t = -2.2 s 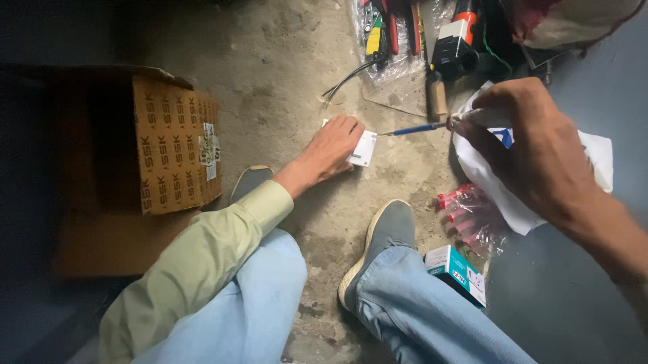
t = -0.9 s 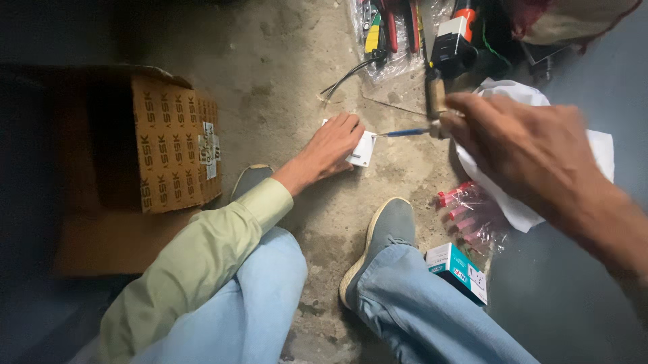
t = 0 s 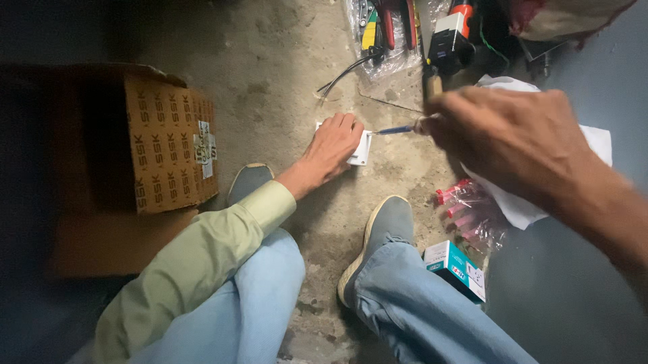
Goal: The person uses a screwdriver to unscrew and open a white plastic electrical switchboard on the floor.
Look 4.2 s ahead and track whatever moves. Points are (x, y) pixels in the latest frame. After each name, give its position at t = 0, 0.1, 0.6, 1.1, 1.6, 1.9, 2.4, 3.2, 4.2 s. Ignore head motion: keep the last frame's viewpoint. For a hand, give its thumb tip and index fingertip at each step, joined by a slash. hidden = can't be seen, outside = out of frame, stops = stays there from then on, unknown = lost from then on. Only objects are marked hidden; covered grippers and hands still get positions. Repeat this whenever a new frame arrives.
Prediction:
screwdriver with blue shaft and white handle: (417, 127) (412, 127) (420, 109) (425, 116) (430, 146) (433, 144) (432, 147) (428, 155) (415, 153)
right hand: (437, 133)/(441, 111) (430, 143)/(430, 99) (423, 123)/(447, 82) (434, 132)/(459, 93) (437, 162)/(460, 131) (442, 160)/(469, 124) (442, 159)/(468, 127) (437, 169)/(459, 139) (429, 159)/(424, 127)

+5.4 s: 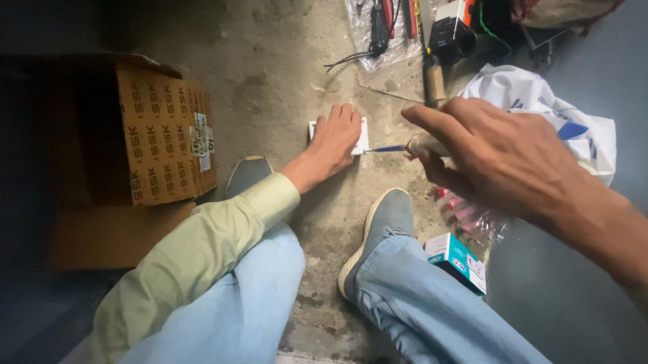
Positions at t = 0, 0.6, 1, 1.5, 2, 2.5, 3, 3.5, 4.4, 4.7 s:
screwdriver with blue shaft and white handle: (410, 148) (411, 140) (403, 123) (404, 120) (391, 110) (423, 99) (445, 133) (436, 123) (421, 134) (420, 131)
left hand: (345, 153)/(351, 126) (354, 156)/(359, 124) (353, 151)/(347, 119) (357, 147)/(344, 121) (360, 141)/(336, 121) (349, 134)/(336, 105) (351, 135)/(358, 129) (338, 164)/(342, 129) (340, 164)/(343, 131) (337, 159)/(348, 133)
right hand: (420, 159)/(414, 107) (423, 157)/(419, 126) (408, 150)/(414, 87) (402, 121)/(411, 85) (389, 144)/(410, 81) (431, 110)/(444, 77) (456, 146)/(485, 110) (445, 133)/(464, 108) (435, 150)/(441, 124) (428, 144)/(419, 106)

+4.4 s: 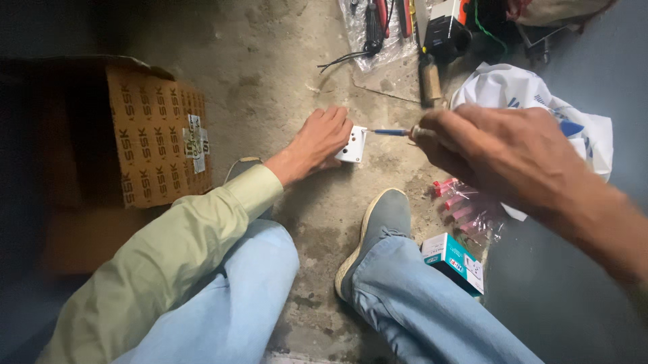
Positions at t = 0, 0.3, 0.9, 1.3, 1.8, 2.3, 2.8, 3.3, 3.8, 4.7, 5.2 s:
screwdriver with blue shaft and white handle: (413, 133) (412, 131) (378, 59) (349, 14) (352, 31) (413, 47) (569, 14) (492, 58) (456, 107) (446, 123) (421, 121)
left hand: (336, 164)/(339, 131) (333, 159)/(343, 133) (332, 157)/(353, 125) (339, 169)/(358, 138) (355, 145)/(353, 145) (348, 152)/(355, 143) (341, 156)/(356, 140) (340, 140)/(351, 131) (339, 151)/(355, 128) stops
right hand: (427, 149)/(433, 123) (420, 143)/(410, 105) (411, 124)/(460, 4) (373, 15)/outside (346, 46)/(365, 20) (424, 57)/(423, 44) outside (485, 63)/outside (466, 117)/(502, 74) (456, 128)/(485, 111) (425, 130)/(443, 111)

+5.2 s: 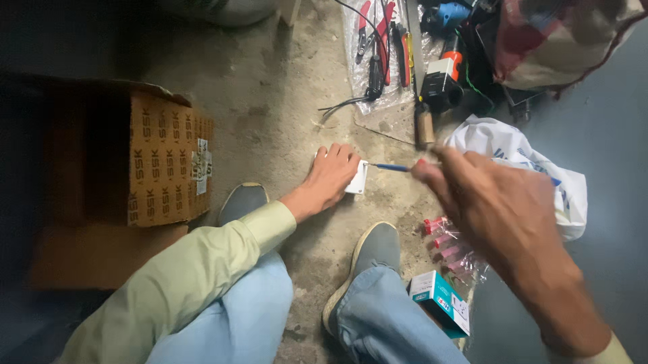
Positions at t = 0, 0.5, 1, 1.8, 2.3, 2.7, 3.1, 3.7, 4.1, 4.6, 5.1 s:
white plastic switchboard box: (339, 173) (339, 171) (341, 173) (339, 173) (340, 170) (359, 171) (361, 185) (351, 187) (334, 158) (322, 165) (324, 164)
screwdriver with blue shaft and white handle: (417, 170) (413, 164) (409, 161) (410, 158) (493, 167) (429, 220) (393, 223) (392, 218) (392, 215) (431, 185) (407, 185)
left hand: (336, 182)/(350, 162) (336, 180)/(351, 164) (336, 182)/(352, 163) (335, 177)/(350, 166) (342, 189)/(349, 155) (363, 186)/(349, 151) (368, 184)/(356, 162) (357, 182)/(345, 166) (340, 178)/(344, 138) (329, 181)/(338, 150) (328, 173)/(338, 151)
right hand: (421, 177)/(437, 161) (414, 178)/(434, 110) (415, 169)/(424, 103) (420, 166)/(442, 115) (533, 165)/(579, 118) (392, 204)/(391, 177) (353, 185)/(373, 152) (353, 185)/(370, 157) (375, 218)/(382, 195) (433, 195)/(473, 164) (416, 191)/(460, 185)

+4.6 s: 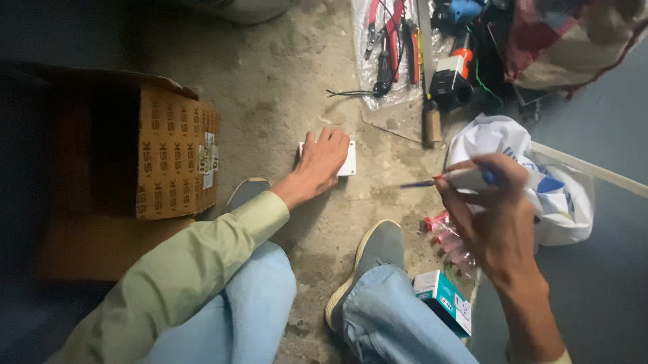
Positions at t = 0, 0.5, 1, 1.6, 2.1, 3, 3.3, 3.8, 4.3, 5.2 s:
white plastic switchboard box: (327, 160) (329, 159) (328, 158) (328, 158) (328, 160) (334, 151) (334, 149) (335, 151) (333, 152) (338, 151)
screwdriver with blue shaft and white handle: (438, 181) (414, 180) (406, 175) (382, 176) (388, 170) (404, 160) stops
left hand: (333, 175)/(343, 144) (332, 168)/(344, 146) (332, 170)/(342, 146) (332, 171)/(344, 145) (333, 174)/(352, 149) (336, 170)/(357, 144) (334, 170)/(358, 143) (336, 170)/(359, 145) (338, 165)/(355, 145) (342, 167)/(362, 139)
right hand: (440, 192)/(482, 160) (423, 186)/(469, 181) (409, 194)/(457, 167) (393, 189)/(382, 131) (396, 172)/(382, 130) (401, 165)/(411, 84) (397, 163)/(439, 127) (402, 157)/(414, 86) (410, 153)/(404, 103) (397, 163)/(417, 83)

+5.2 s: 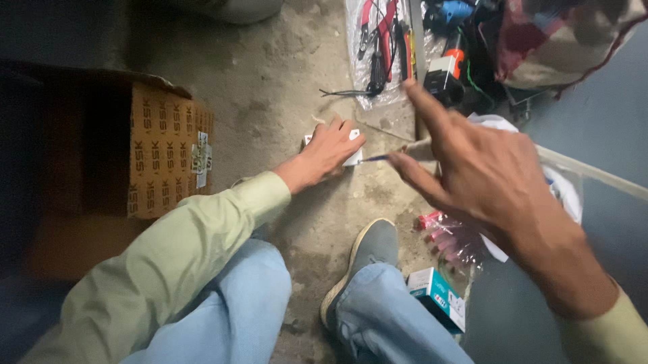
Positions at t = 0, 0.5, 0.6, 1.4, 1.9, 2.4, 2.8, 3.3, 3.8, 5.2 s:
white plastic switchboard box: (333, 151) (334, 150) (334, 151) (346, 150) (346, 153) (335, 152) (339, 152) (338, 157) stops
screwdriver with blue shaft and white handle: (395, 156) (397, 154) (397, 157) (391, 173) (460, 158) (429, 131) (426, 127) (426, 135) (408, 147) (402, 141)
left hand: (337, 167)/(356, 139) (342, 168)/(337, 140) (342, 169)/(339, 139) (340, 169)/(361, 143) (363, 136)/(373, 126) (333, 174)/(344, 139) (334, 164)/(348, 139) (330, 170)/(348, 148) (331, 169)/(349, 147) (333, 174)/(351, 152)
right hand: (390, 160)/(409, 82) (411, 160)/(402, 110) (396, 169)/(421, 125) (407, 188)/(404, 152) (473, 161)/(481, 140) (443, 136)/(472, 97) (440, 130)/(464, 101) (441, 135)/(470, 107) (409, 175)/(441, 122) (415, 142)/(415, 70)

